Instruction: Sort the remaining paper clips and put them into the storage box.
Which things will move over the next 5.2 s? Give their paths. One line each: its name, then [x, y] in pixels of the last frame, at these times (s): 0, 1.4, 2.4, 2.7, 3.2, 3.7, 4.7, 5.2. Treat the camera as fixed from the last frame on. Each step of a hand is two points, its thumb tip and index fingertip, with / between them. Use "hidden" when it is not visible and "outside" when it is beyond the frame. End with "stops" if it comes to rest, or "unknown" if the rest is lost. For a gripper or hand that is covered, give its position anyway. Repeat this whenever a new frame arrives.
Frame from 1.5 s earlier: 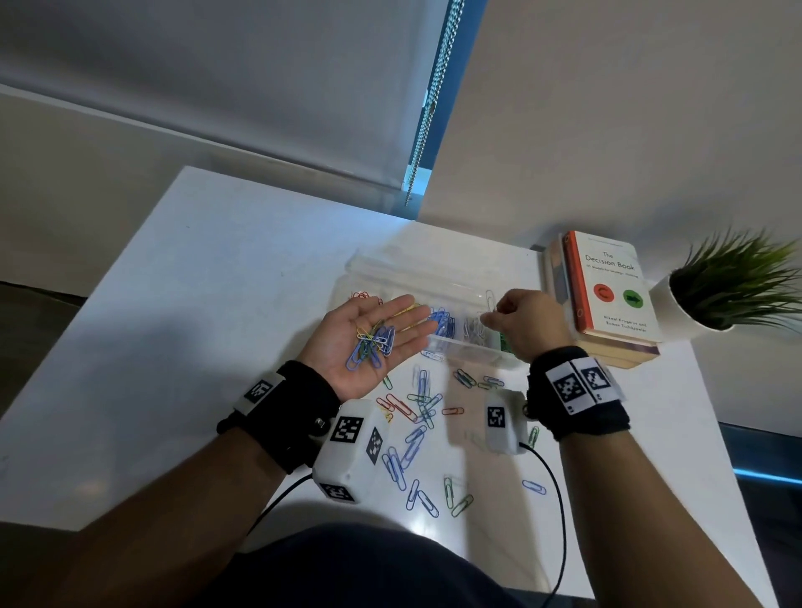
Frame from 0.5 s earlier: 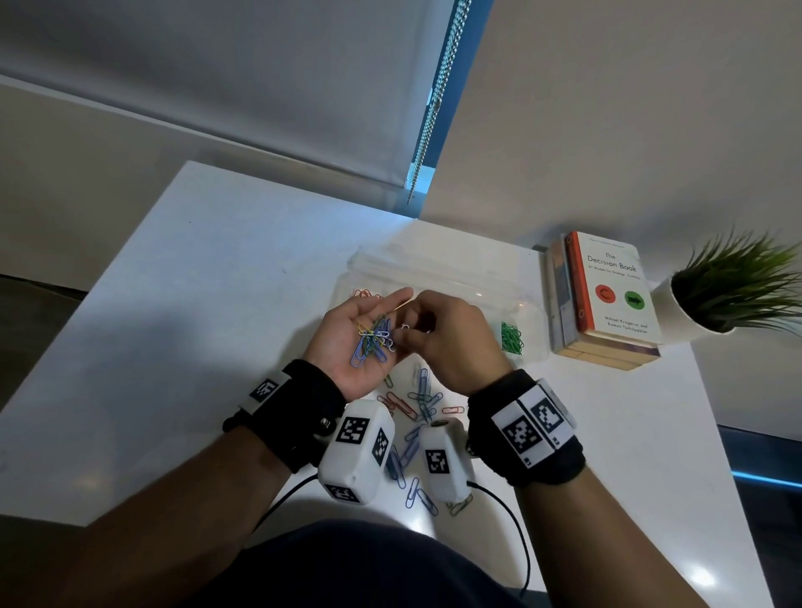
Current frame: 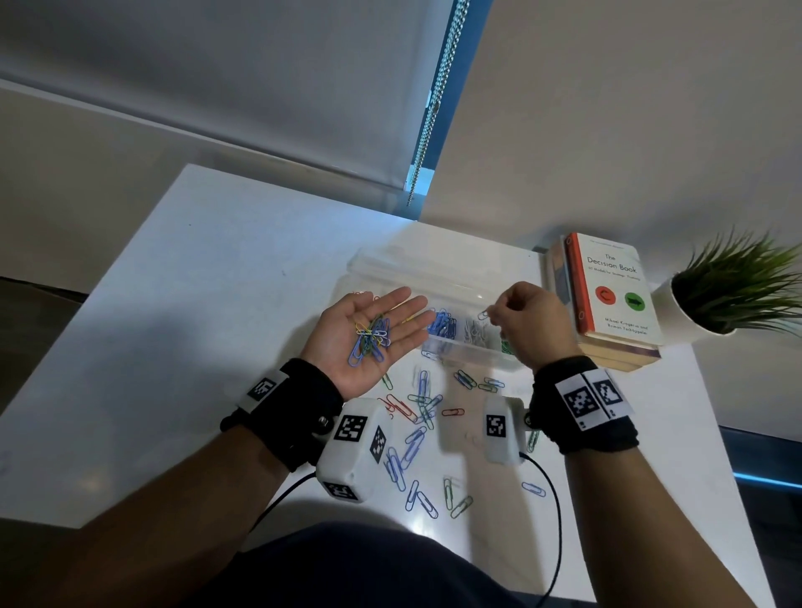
bunch of mixed-colour paper clips: [370, 340] [371, 347] [372, 344] [372, 342] [372, 350] [373, 336] [354, 332] [361, 334]
blue paper clip: hidden hidden hidden hidden [409, 312] [394, 328] [428, 307] hidden
linked white paper clips: hidden hidden [380, 320] [380, 320] [380, 327] [376, 313] [364, 317] [371, 316]
left hand: [379, 298]/[414, 295] [391, 305]/[419, 306] [389, 310]/[421, 295] [389, 308]/[421, 295] [400, 306]/[423, 313] [384, 297]/[407, 288] [363, 298]/[384, 284] [364, 296]/[397, 284]
right hand: [490, 307]/[495, 314] [401, 344]/[386, 337] [401, 341]/[388, 329] [407, 333]/[396, 326] [427, 306]/[419, 311] [409, 328]/[407, 332] [426, 314]/[435, 319] [423, 294]/[435, 294]

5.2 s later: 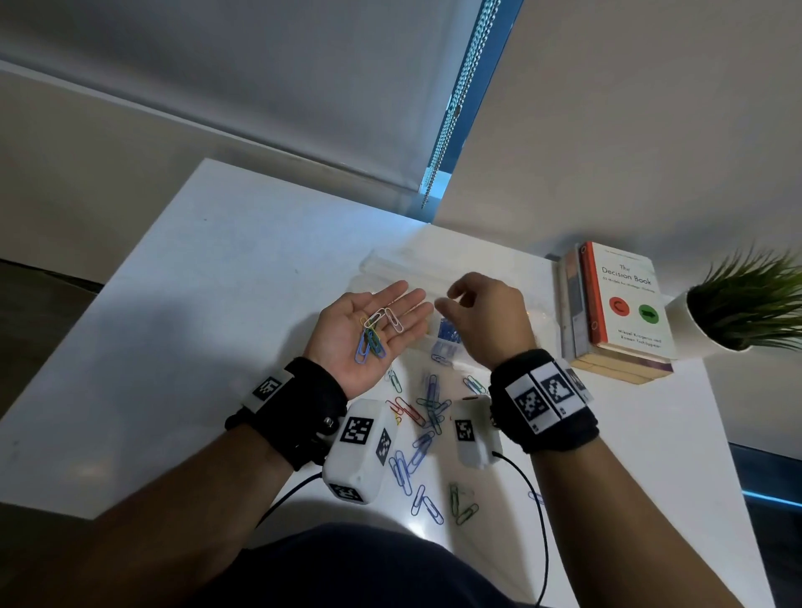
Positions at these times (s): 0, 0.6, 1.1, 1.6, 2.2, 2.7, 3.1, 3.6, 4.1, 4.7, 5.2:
bunch of mixed-colour paper clips: [373, 336] [384, 349] [396, 356] [410, 362] [406, 359] [405, 353] [407, 349] [401, 346] [400, 349] [399, 361] [393, 343]
linked white paper clips: [385, 318] [396, 330] [413, 334] [441, 335] [438, 344] [426, 339] [423, 338] hidden hidden hidden hidden
left hand: [378, 298]/[412, 288] [384, 292]/[419, 305] [400, 296]/[448, 316] [428, 308]/[462, 325] [437, 341]/[464, 310] [422, 330]/[442, 303] [422, 323]/[442, 296] [419, 310]/[438, 295] [395, 291]/[438, 301] [393, 296]/[443, 318] [382, 286]/[428, 294]
right hand: [437, 298]/[449, 298] [409, 334]/[400, 327] [427, 344]/[420, 337] [454, 350]/[454, 341] [454, 333]/[454, 328] [426, 346]/[423, 332] [425, 346]/[426, 338] [460, 326]/[469, 332] [494, 324]/[498, 329] [431, 339]/[431, 338] [396, 346]/[395, 341]

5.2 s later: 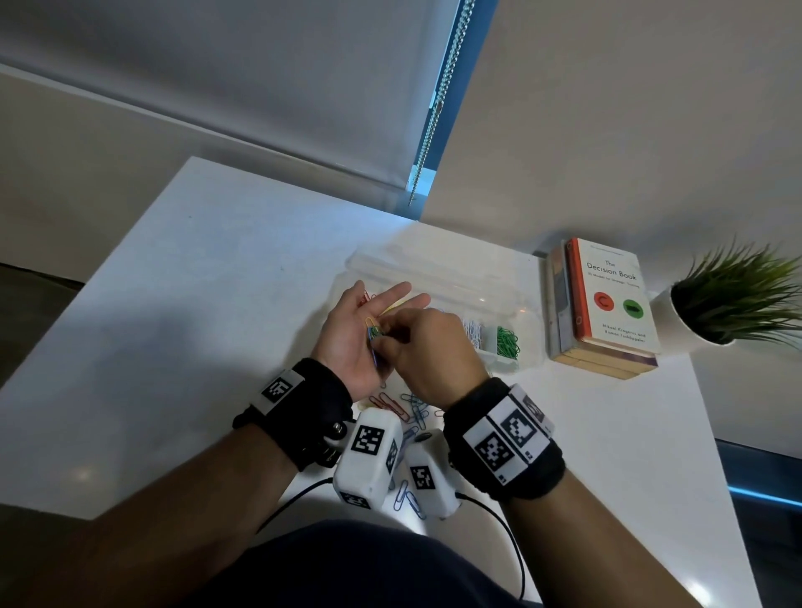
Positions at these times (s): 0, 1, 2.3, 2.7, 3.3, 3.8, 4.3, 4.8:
bunch of mixed-colour paper clips: [375, 337] [387, 345] [389, 341] [395, 342] [393, 337] [389, 327] [380, 323] [357, 317]
green paper clip: [385, 351] [387, 340] hidden [475, 298] hidden hidden hidden hidden
left hand: [364, 280]/[411, 289] [370, 285]/[421, 289] [377, 286]/[428, 297] [383, 284]/[429, 295] [408, 315]/[431, 285] [399, 307]/[411, 271] [390, 308]/[398, 274] [368, 296]/[377, 268]
right hand: [377, 340]/[376, 335] [410, 336]/[402, 342] [402, 347]/[394, 345] [479, 302]/[477, 312] [400, 346]/[415, 343] [398, 342]/[405, 348] [406, 347]/[412, 349] [448, 302]/[457, 298]

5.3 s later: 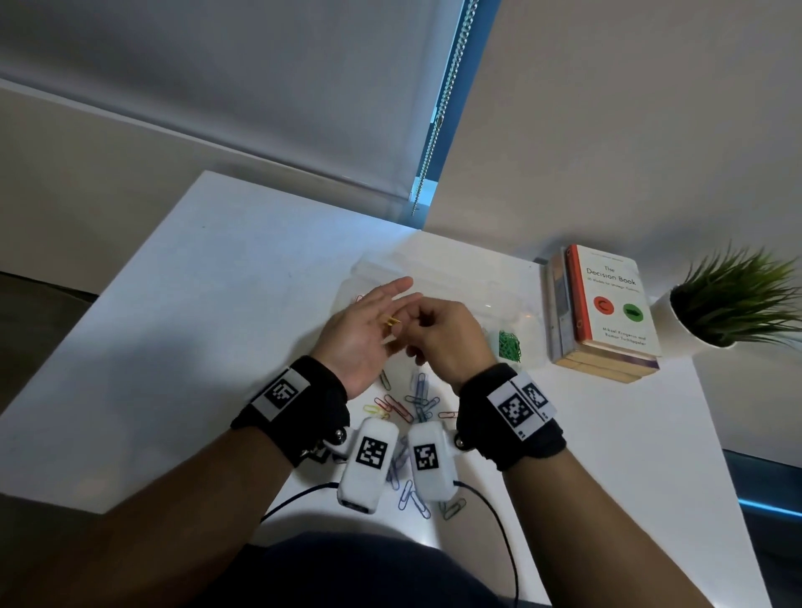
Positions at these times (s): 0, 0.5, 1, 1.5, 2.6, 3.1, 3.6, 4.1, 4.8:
bunch of blue and red paper clips: hidden [408, 406] [408, 406] hidden [388, 397] [395, 364] [397, 355] [394, 340] [400, 341]
left hand: [388, 297]/[412, 280] [342, 333]/[357, 324] [348, 390]/[362, 353] [336, 384]/[369, 373] [360, 387]/[377, 378] [389, 335]/[428, 352] [392, 318]/[439, 317] [385, 299]/[430, 295] [362, 286]/[427, 306]
right hand: [398, 329]/[401, 334] [437, 337]/[441, 337] [455, 403]/[463, 387] [364, 477]/[389, 406] [409, 413]/[394, 413] [389, 377]/[390, 373] [434, 355]/[427, 345] [425, 341]/[411, 337] [393, 344]/[367, 335]

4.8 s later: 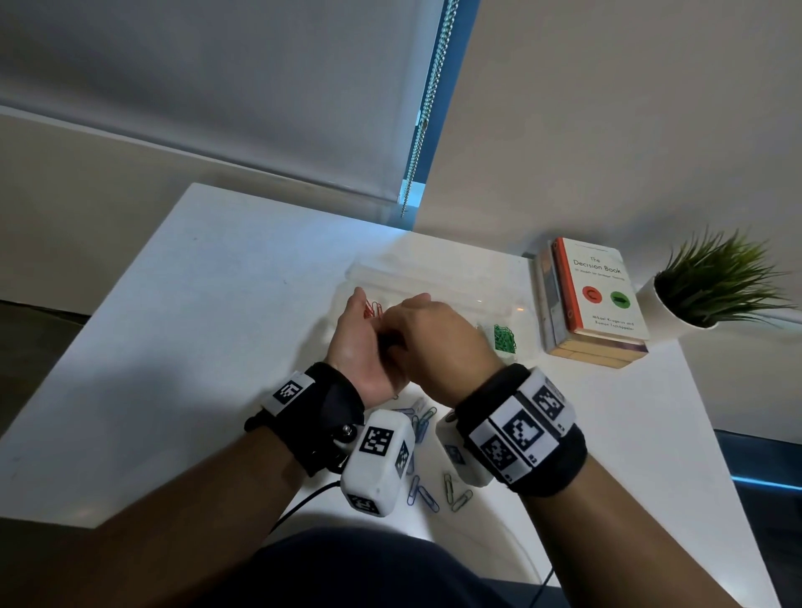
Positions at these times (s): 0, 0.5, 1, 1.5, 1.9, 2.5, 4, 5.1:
bunch of blue and red paper clips: [400, 339] [405, 340] [381, 331] [362, 320] [378, 318] stops
linked blue paper clips: hidden [422, 317] [444, 303] hidden hidden hidden hidden hidden
blue paper clip: hidden hidden hidden hidden hidden hidden [395, 324] [411, 319]
left hand: [360, 287]/[424, 304] [392, 303]/[432, 311] [373, 293]/[411, 304] [352, 283]/[388, 288] [364, 279]/[406, 285] [370, 282]/[412, 291] [380, 294]/[411, 285] [377, 297]/[402, 292]
right hand: [394, 342]/[368, 335] [423, 309]/[427, 307] [449, 287]/[458, 281] [437, 297]/[443, 302] [407, 314]/[399, 309] [400, 332]/[393, 325] [407, 329]/[398, 319] [413, 328]/[417, 330]

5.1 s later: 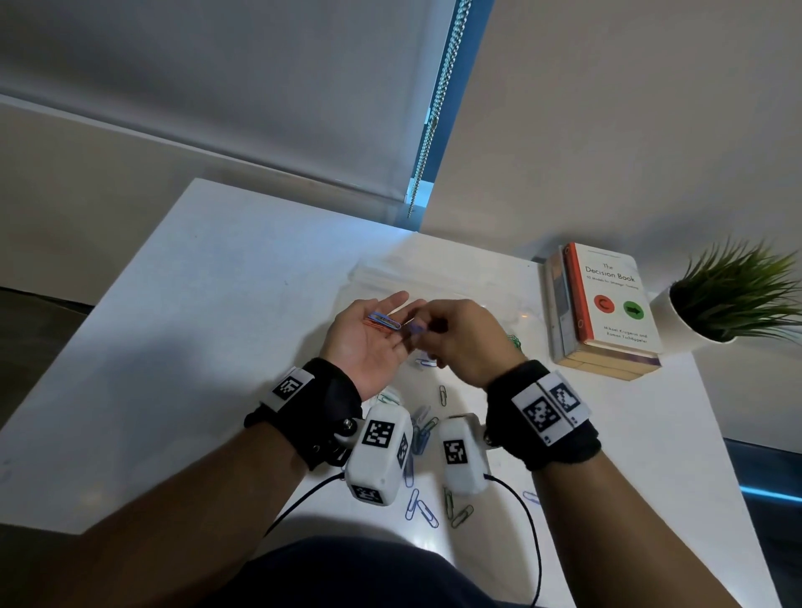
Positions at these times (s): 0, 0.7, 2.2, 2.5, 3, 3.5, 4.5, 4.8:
bunch of blue and red paper clips: [382, 320] [374, 317] [379, 333] [378, 331] hidden hidden [394, 347] [377, 340]
blue paper clip: [383, 320] [375, 317] [459, 304] hidden hidden hidden hidden hidden
left hand: [379, 304]/[406, 298] [375, 298]/[401, 293] [376, 299]/[412, 314] [377, 298]/[411, 312] [440, 337]/[437, 342] [436, 332]/[444, 345] [374, 293]/[439, 348] [357, 292]/[417, 346]
right hand: [416, 338]/[420, 340] [455, 318]/[456, 313] [461, 319]/[464, 316] [465, 318]/[467, 313] [440, 332]/[455, 327] [462, 346]/[465, 344] [416, 356]/[410, 357] [384, 357]/[377, 340]

